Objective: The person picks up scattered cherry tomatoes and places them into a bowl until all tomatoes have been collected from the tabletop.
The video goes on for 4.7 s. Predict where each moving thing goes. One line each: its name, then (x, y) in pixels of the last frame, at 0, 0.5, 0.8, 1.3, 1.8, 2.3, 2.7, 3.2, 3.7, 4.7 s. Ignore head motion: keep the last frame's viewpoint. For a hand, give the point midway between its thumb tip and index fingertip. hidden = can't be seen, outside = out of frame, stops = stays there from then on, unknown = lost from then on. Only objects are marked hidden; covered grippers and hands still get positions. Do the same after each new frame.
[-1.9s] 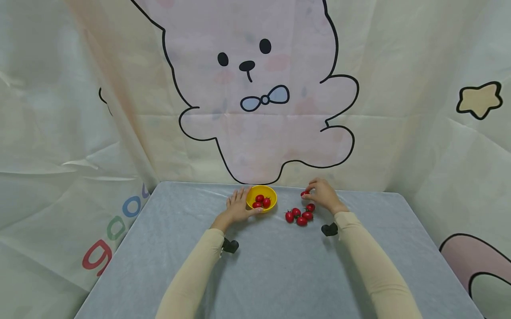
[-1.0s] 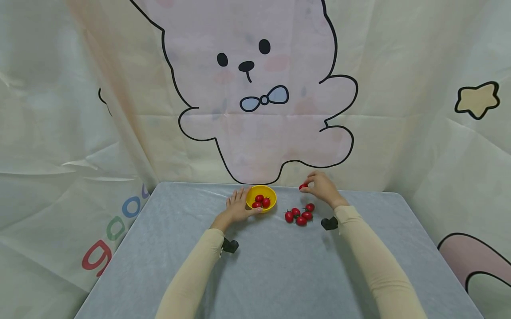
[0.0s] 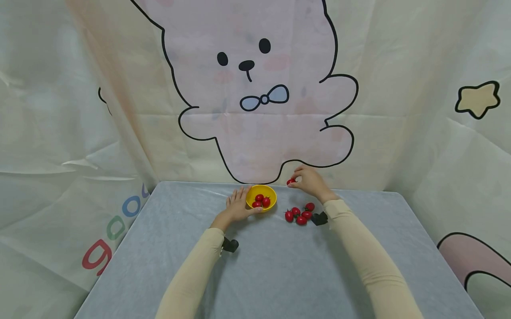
red cherry tomato: (291, 182) (285, 181) (281, 181) (273, 184) (268, 186) (264, 189) (263, 192) (263, 194) (262, 197) (262, 198)
right hand: (294, 185) (287, 184) (283, 184) (276, 186) (270, 188) (266, 192) (265, 194) (264, 197) (263, 198) (263, 194)

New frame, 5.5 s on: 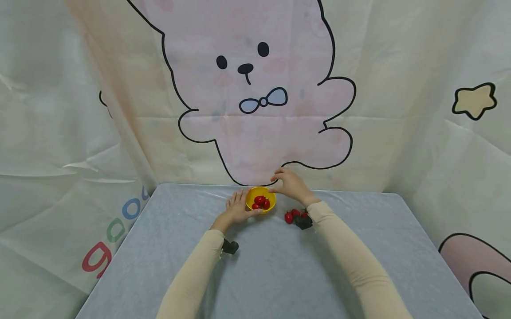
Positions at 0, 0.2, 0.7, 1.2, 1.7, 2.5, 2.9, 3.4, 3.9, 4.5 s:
red cherry tomato: (309, 208) (309, 208) (309, 208) (309, 208) (309, 208) (309, 208) (310, 208) (311, 204) (308, 197) (298, 190)
right hand: (274, 187) (280, 188) (293, 189) (304, 194) (311, 202) (313, 209) (314, 210) (315, 207) (312, 199) (303, 192)

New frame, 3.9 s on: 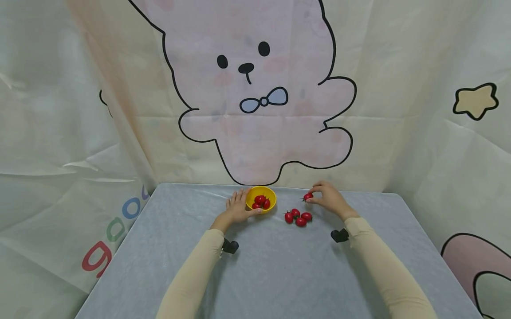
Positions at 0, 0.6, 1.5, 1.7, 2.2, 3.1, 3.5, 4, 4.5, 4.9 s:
red cherry tomato: (308, 197) (299, 190) (283, 187) (280, 187) (274, 191) (268, 197) (268, 199) stops
right hand: (312, 199) (303, 192) (286, 189) (283, 189) (276, 193) (271, 199) (270, 201) stops

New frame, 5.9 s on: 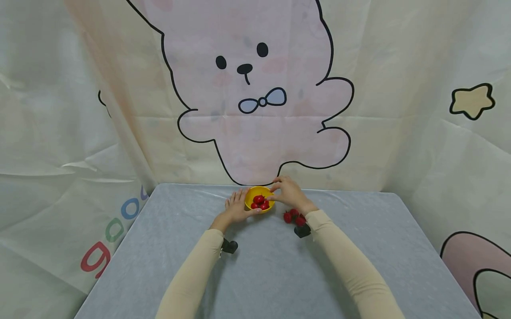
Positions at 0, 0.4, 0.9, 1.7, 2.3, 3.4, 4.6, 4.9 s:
red cherry tomato: (305, 217) (305, 217) (305, 217) (305, 217) (305, 217) (305, 215) (303, 199) (299, 194)
right hand: (272, 197) (281, 195) (293, 194) (305, 205) (308, 214) (308, 218) (307, 202) (303, 197)

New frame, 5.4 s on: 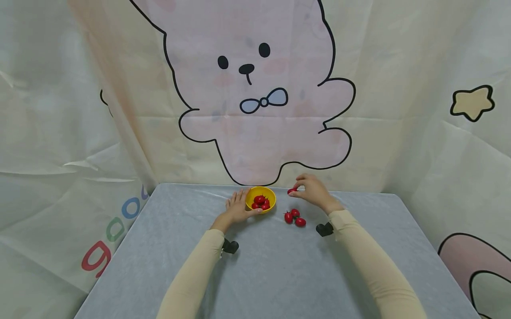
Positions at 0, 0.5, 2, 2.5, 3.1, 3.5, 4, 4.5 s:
red cherry tomato: (292, 191) (284, 189) (265, 188) (262, 190) stops
right hand: (296, 194) (287, 192) (267, 191) (265, 192) (265, 190) (268, 186) (281, 190) (291, 197)

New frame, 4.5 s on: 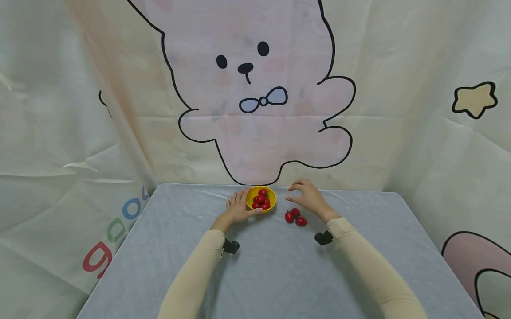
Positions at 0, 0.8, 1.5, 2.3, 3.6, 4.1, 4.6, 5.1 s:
red cherry tomato: (301, 222) (301, 222) (301, 222) (302, 220) (301, 201) (297, 193) (287, 192) (278, 190)
right hand: (291, 196) (304, 211) (303, 223) (304, 226) (304, 206) (300, 198) (290, 195) (281, 194)

